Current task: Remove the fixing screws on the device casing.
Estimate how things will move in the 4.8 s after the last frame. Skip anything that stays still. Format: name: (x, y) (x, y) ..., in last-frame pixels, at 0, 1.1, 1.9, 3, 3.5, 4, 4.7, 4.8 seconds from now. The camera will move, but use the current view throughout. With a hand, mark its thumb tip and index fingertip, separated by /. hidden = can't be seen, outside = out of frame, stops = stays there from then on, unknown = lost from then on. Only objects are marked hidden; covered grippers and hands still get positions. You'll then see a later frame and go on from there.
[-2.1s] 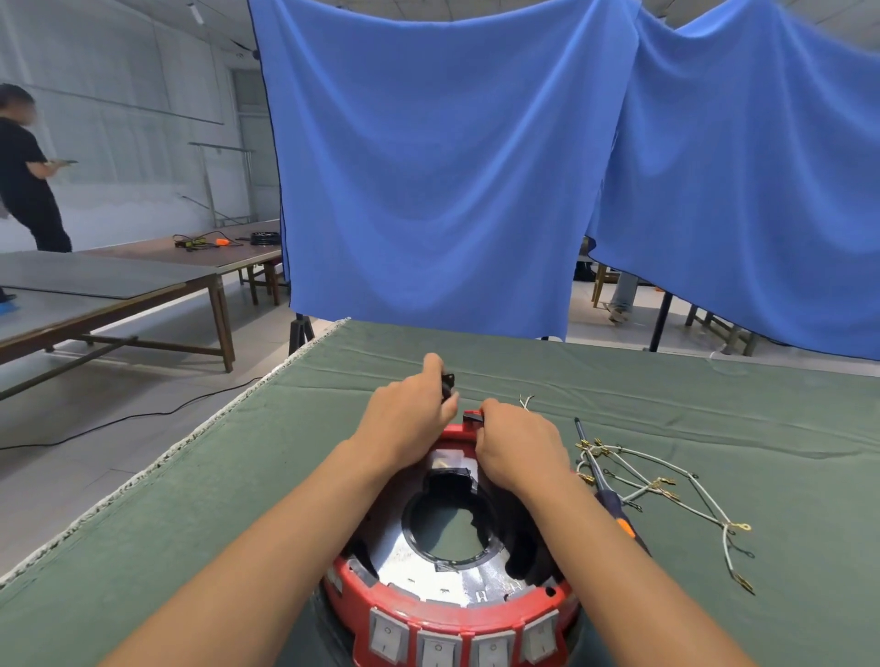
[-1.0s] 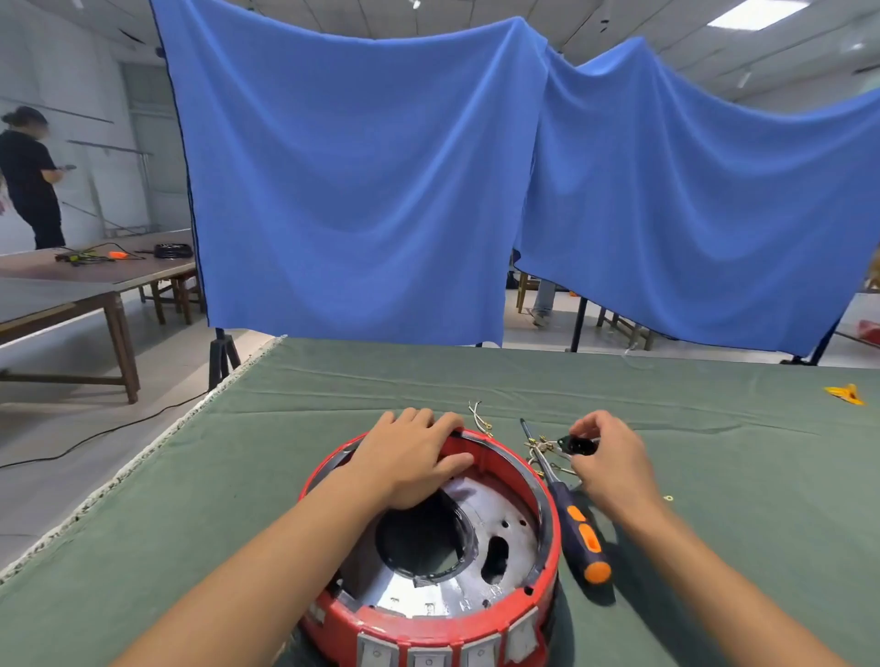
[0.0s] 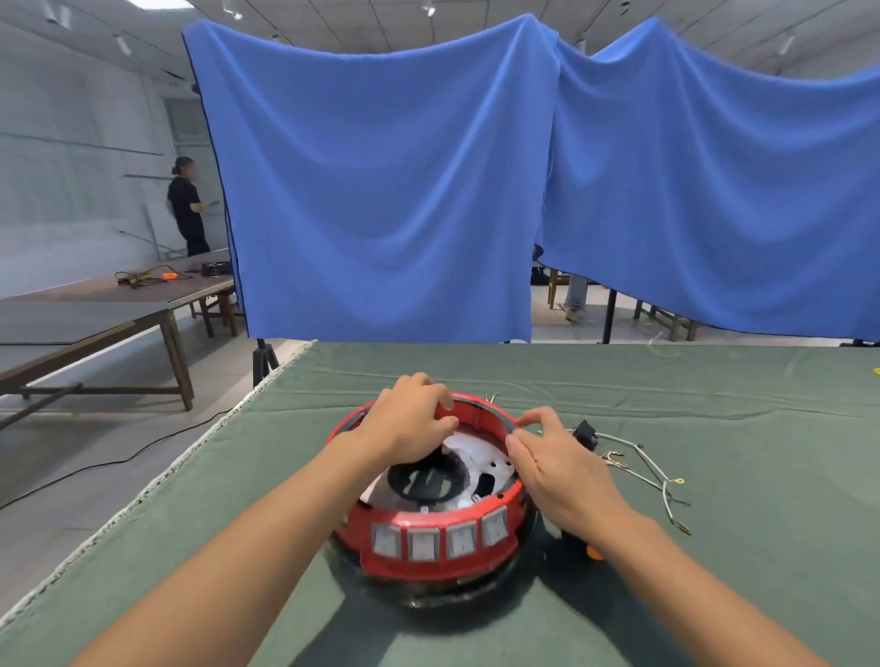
round red device casing: (433, 492) (418, 432) (417, 430) (409, 428) (414, 428) (410, 428) stops
navy and orange screwdriver: (588, 547) (538, 430) (571, 447) (582, 407) (606, 407) (601, 418) (583, 401) (584, 403)
left hand: (454, 413)/(450, 401) (438, 413)/(434, 426) (440, 411)/(430, 433) (434, 404)/(423, 435) (442, 414)/(430, 450) (437, 409)/(426, 449) (398, 420)/(393, 440) (399, 423)/(393, 442)
right hand: (507, 433)/(515, 469) (526, 440)/(538, 442) (567, 452)/(597, 440) (587, 385)/(585, 402) (609, 385)/(606, 403) (608, 395)/(605, 412) (591, 379)/(596, 395) (592, 381)/(597, 395)

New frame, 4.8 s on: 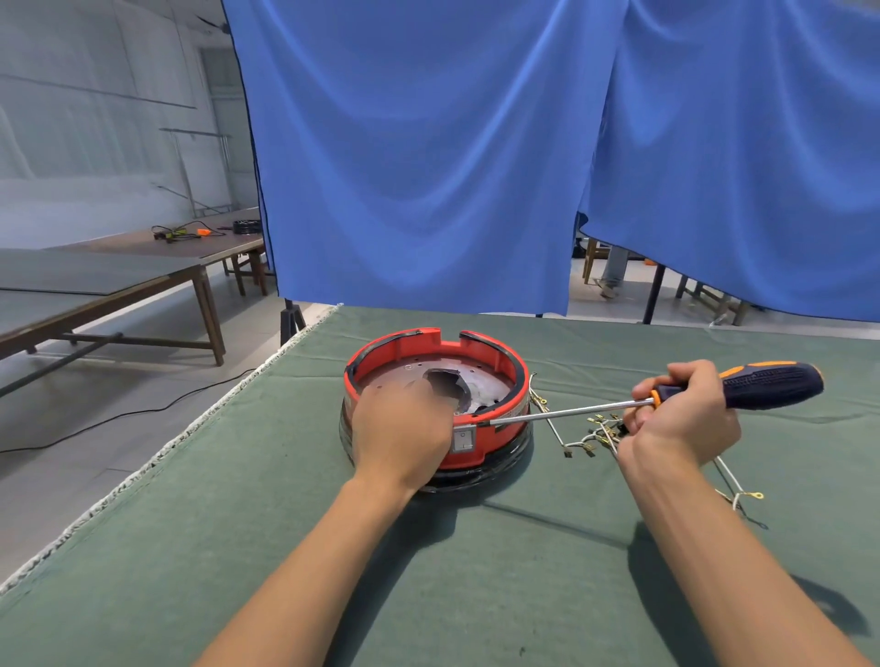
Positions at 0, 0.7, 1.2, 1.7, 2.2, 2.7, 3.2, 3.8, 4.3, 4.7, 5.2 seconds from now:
navy and orange screwdriver: (663, 399) (665, 404) (664, 400) (638, 388) (680, 403) (660, 396) (634, 346) (664, 388) (650, 377) (603, 348) (641, 374)
left hand: (430, 402)/(421, 422) (415, 395)/(402, 386) (367, 390)/(352, 356) (365, 391)/(354, 353) (400, 377)/(413, 386) (408, 397)/(427, 400) (403, 396)/(422, 404) (429, 405)/(437, 422) (432, 406)/(440, 427) (431, 406)/(438, 429) (437, 404)/(446, 425)
right hand: (663, 370)/(669, 387) (662, 377)/(667, 394) (662, 373)/(669, 391) (635, 362)/(647, 377) (682, 373)/(689, 391) (666, 365)/(674, 382) (627, 308)/(636, 326) (686, 341)/(676, 369) (662, 339)/(662, 358) (609, 299)/(608, 313) (656, 329)/(653, 346)

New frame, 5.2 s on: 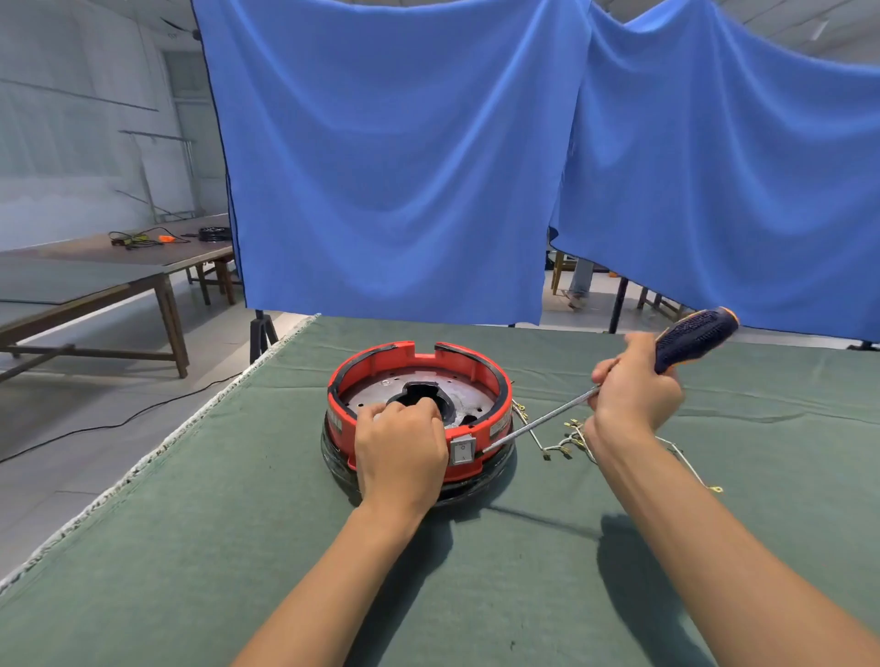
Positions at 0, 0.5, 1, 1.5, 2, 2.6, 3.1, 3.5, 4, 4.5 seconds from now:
navy and orange screwdriver: (613, 381) (590, 380) (537, 366) (644, 386) (600, 349) (556, 327) (436, 289) (427, 300) (448, 304) (400, 311)
left hand: (424, 413)/(432, 433) (422, 413)/(429, 425) (422, 413)/(426, 432) (423, 416)/(430, 431) (421, 418)/(428, 440) (423, 416)/(429, 436) (415, 432)/(423, 458) (418, 426)/(423, 451) (423, 414)/(426, 443) (420, 421)/(425, 458)
right hand: (626, 339)/(623, 354) (597, 345)/(599, 356) (529, 339)/(536, 343) (650, 355)/(649, 371) (607, 300)/(604, 329) (555, 256)/(564, 293) (408, 240)/(437, 259) (392, 241)/(429, 264) (420, 244)/(457, 261) (359, 261)/(387, 274)

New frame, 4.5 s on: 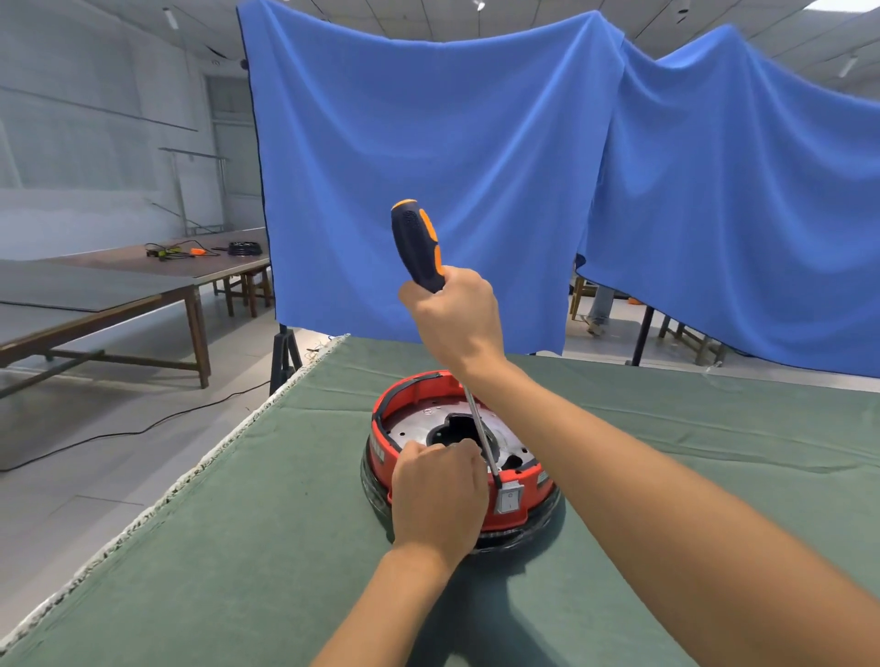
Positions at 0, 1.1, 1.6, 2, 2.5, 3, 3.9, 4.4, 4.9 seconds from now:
navy and orange screwdriver: (451, 344) (505, 380) (533, 363) (540, 383) (559, 377) (524, 333) (569, 365) (533, 362) (588, 365)
left hand: (463, 455)/(468, 495) (464, 456)/(464, 490) (466, 449)/(467, 479) (466, 452)/(468, 481) (464, 449)/(466, 479) (465, 450)/(468, 478) (466, 447)/(468, 474) (462, 452)/(463, 471) (462, 456)/(465, 480)
right hand: (412, 292)/(442, 307) (477, 316)/(511, 345) (504, 291)/(561, 325) (510, 303)/(562, 346) (537, 300)/(579, 346) (505, 270)/(534, 298) (549, 290)/(591, 325) (500, 294)/(535, 331) (571, 294)/(601, 329)

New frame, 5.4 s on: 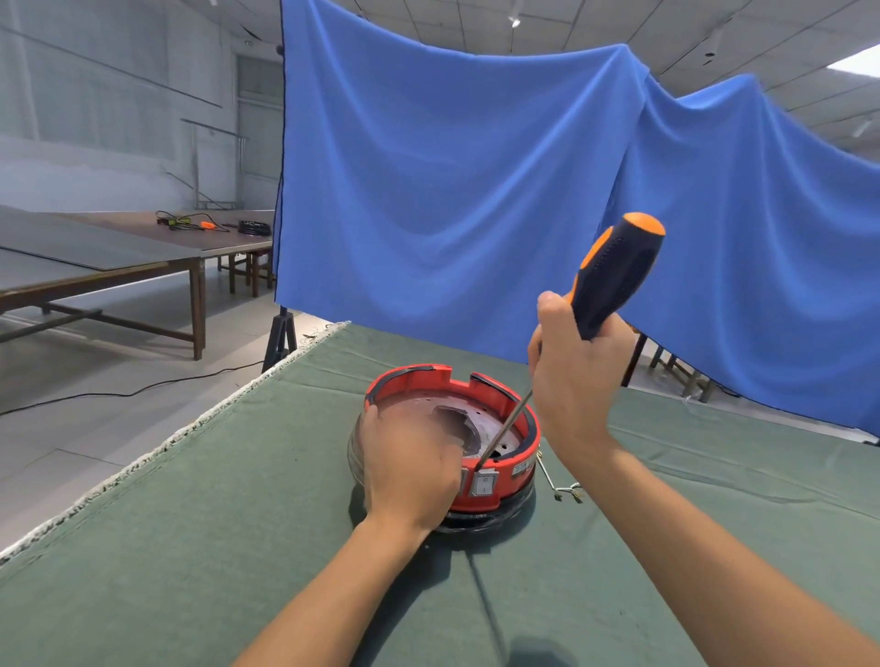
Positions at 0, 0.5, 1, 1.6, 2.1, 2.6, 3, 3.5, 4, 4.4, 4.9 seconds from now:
navy and orange screwdriver: (555, 364) (474, 326) (473, 332) (613, 367) (602, 359) (573, 367) (650, 446) (631, 484) (603, 443) (623, 461) (625, 485)
left hand: (439, 442)/(439, 458) (436, 440)/(437, 469) (443, 446)/(440, 473) (451, 446)/(451, 467) (451, 444)/(450, 472) (449, 438)/(448, 466) stops
right hand: (539, 299)/(576, 336) (447, 276)/(479, 293) (444, 282)/(471, 296) (609, 310)/(623, 333) (597, 303)/(612, 326) (566, 315)/(578, 340) (674, 405)/(674, 429) (662, 456)/(655, 464) (617, 409)/(612, 420) (642, 426)/(634, 440) (650, 453)/(642, 465)

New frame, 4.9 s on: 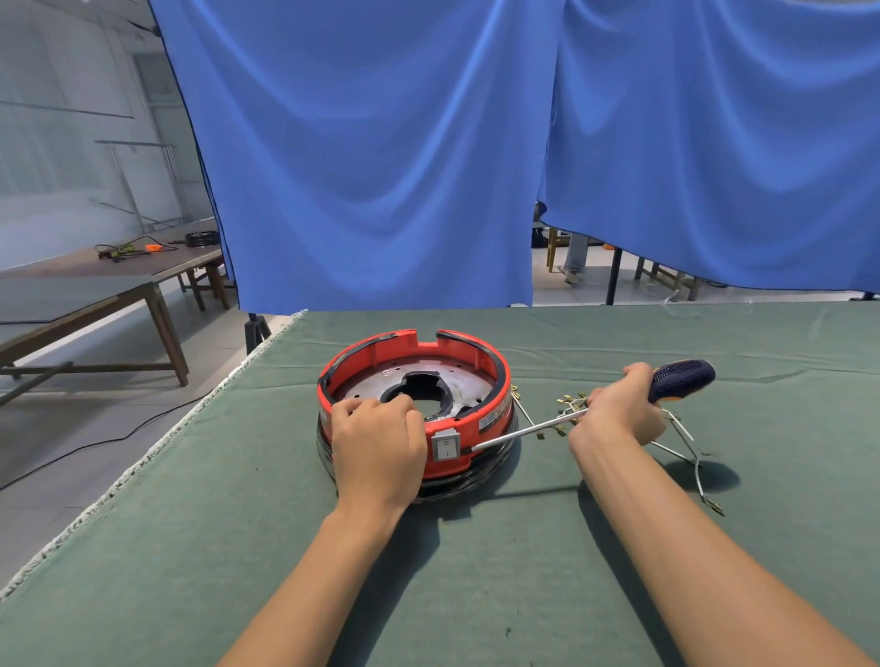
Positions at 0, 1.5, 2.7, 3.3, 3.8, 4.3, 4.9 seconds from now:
navy and orange screwdriver: (602, 407) (592, 421) (571, 422) (596, 438) (577, 428) (593, 442) (594, 437)
left hand: (400, 406)/(411, 436) (399, 408)/(408, 437) (400, 406)/(409, 434) (401, 406)/(406, 433) (401, 405)/(409, 432) (421, 405)/(429, 406) (467, 471)/(472, 429)
right hand: (622, 369)/(615, 383) (611, 383)/(600, 394) (581, 390)/(571, 403) (605, 410)/(599, 419) (582, 402)/(578, 412) (598, 414)/(591, 429) (592, 412)/(587, 426)

